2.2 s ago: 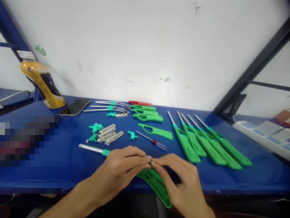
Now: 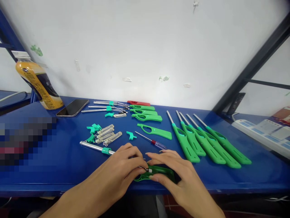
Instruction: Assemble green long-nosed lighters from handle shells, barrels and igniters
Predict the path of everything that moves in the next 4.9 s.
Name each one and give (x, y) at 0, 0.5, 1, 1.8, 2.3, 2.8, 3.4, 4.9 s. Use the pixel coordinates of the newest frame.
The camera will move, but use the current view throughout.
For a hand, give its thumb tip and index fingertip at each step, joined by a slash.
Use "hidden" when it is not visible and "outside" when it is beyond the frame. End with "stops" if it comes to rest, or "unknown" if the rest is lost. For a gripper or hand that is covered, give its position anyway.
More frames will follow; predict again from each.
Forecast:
green lighter handle shell: (154, 172) (154, 172) (155, 172) (158, 174) (146, 172) stops
metal barrel with teal collar and wired igniter: (103, 150) (102, 153) (102, 153) (101, 155) (100, 157) (96, 160) (95, 163) (94, 164)
left hand: (142, 165)/(149, 173) (143, 170)/(151, 177) (138, 170)/(149, 181) (136, 169)/(150, 177) (114, 164)/(122, 162) (104, 164)/(121, 162) (108, 166)/(120, 162) (107, 168)/(121, 160)
right hand: (150, 174)/(146, 155) (148, 179)/(146, 165) (149, 178)/(147, 169) (149, 179)/(152, 177) (149, 178)/(150, 175) (149, 176)/(148, 173) stops

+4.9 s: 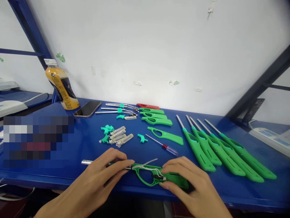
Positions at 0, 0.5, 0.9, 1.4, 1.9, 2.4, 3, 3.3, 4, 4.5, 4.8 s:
metal barrel with teal collar and wired igniter: (111, 163) (111, 166) (111, 164) (113, 162) (114, 162) (114, 164) (116, 168) (116, 167) (113, 166) stops
left hand: (122, 168)/(135, 162) (119, 169)/(137, 167) (124, 166)/(136, 163) (124, 166)/(138, 164) (124, 166)/(141, 165) (121, 167)/(141, 164) (122, 170)/(137, 169) (126, 172)/(142, 165) (147, 174)/(164, 179) (149, 174)/(163, 184) (149, 173)/(162, 184)
right hand: (162, 179)/(162, 176) (162, 179)/(161, 176) (162, 180)/(162, 176) (162, 180)/(162, 177) (162, 180)/(162, 177) (162, 179)/(163, 180) (162, 179)/(164, 182) (162, 179)/(164, 182) (162, 179)/(163, 182) (162, 179)/(162, 181) (162, 180)/(162, 177)

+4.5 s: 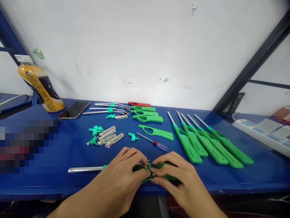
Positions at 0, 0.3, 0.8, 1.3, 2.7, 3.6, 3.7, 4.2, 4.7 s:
metal barrel with teal collar and wired igniter: (101, 168) (101, 168) (101, 168) (101, 168) (91, 169) (103, 169) stops
teal plastic trigger: (133, 137) (133, 137) (133, 137) (133, 137) (133, 137) (135, 137) (135, 138) (131, 168) (141, 172)
left hand: (139, 172)/(152, 181) (138, 171)/(151, 181) (143, 172)/(156, 180) (141, 172)/(151, 182) (128, 166)/(142, 163) (126, 136)/(136, 138) (126, 135)/(135, 138) (118, 159)/(131, 162) (127, 166)/(139, 169)
right hand: (152, 176)/(152, 177) (152, 177)/(152, 174) (152, 177)/(153, 175) (152, 177)/(151, 174) (153, 178)/(145, 178) (152, 177)/(152, 172) (152, 177)/(152, 173) (152, 177)/(152, 174) (153, 176)/(152, 176)

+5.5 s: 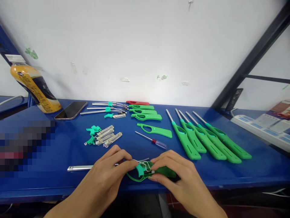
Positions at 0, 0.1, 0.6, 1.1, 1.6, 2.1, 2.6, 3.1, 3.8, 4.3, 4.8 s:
metal barrel with teal collar and wired igniter: (91, 167) (91, 167) (93, 165) (95, 165) stops
left hand: (123, 161)/(141, 167) (123, 161)/(142, 167) (129, 162)/(142, 163) (125, 166)/(143, 166) (121, 165)/(144, 167) (118, 166)/(144, 168) (120, 163)/(144, 166) (117, 167)/(141, 167) (130, 164)/(143, 167) (136, 164)/(145, 158) (135, 163)/(145, 157)
right hand: (150, 176)/(152, 173) (150, 176)/(152, 173) (151, 175)/(152, 172) (151, 175)/(151, 169) (151, 174)/(149, 171) (151, 173)/(147, 171) (151, 172)/(147, 170) (151, 170)/(147, 169) (151, 171)/(154, 172) (151, 170)/(153, 172) (152, 167)/(153, 170)

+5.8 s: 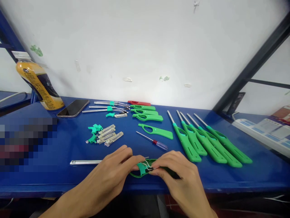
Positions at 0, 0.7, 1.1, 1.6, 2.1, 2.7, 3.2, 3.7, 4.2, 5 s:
metal barrel with teal collar and wired igniter: (99, 162) (100, 162) (99, 162) (99, 162) (97, 159) (97, 155) (95, 155) (96, 154) (97, 154) (93, 166)
teal plastic trigger: (142, 168) (142, 168) (142, 170) (143, 171) (142, 163) (142, 161) (142, 161) (142, 160) (142, 160) (142, 166)
left hand: (130, 162)/(146, 161) (127, 162)/(146, 160) (131, 161)/(147, 159) (133, 163)/(147, 159) (136, 161)/(144, 159) (128, 156)/(141, 156) (129, 155)/(140, 155) (128, 153)/(140, 155) (126, 153)/(140, 156) (132, 164)/(138, 165)

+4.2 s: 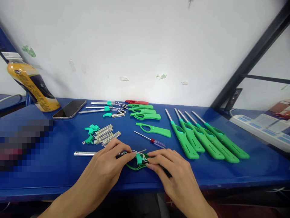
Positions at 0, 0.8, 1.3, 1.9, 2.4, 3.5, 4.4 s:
green lighter handle shell: (147, 161) (146, 166) (146, 167) (147, 167) (147, 166) (146, 167) (145, 169)
metal barrel with teal collar and wired igniter: (93, 154) (89, 167) (86, 167) (86, 168) (83, 167) (80, 170) (82, 170)
teal plastic trigger: (139, 159) (139, 165) (139, 168) (140, 167) (139, 166) stops
left hand: (123, 153)/(137, 155) (128, 163)/(136, 164) (134, 166)/(137, 165) (138, 166)/(139, 169) (124, 165)/(138, 164) (124, 158)/(137, 158) (124, 160)/(135, 164)
right hand: (151, 162)/(148, 166) (151, 168)/(147, 170) (150, 170)/(147, 173) (148, 170)/(148, 172) (149, 171)/(149, 173) (141, 154)/(140, 161) (139, 157)/(137, 163)

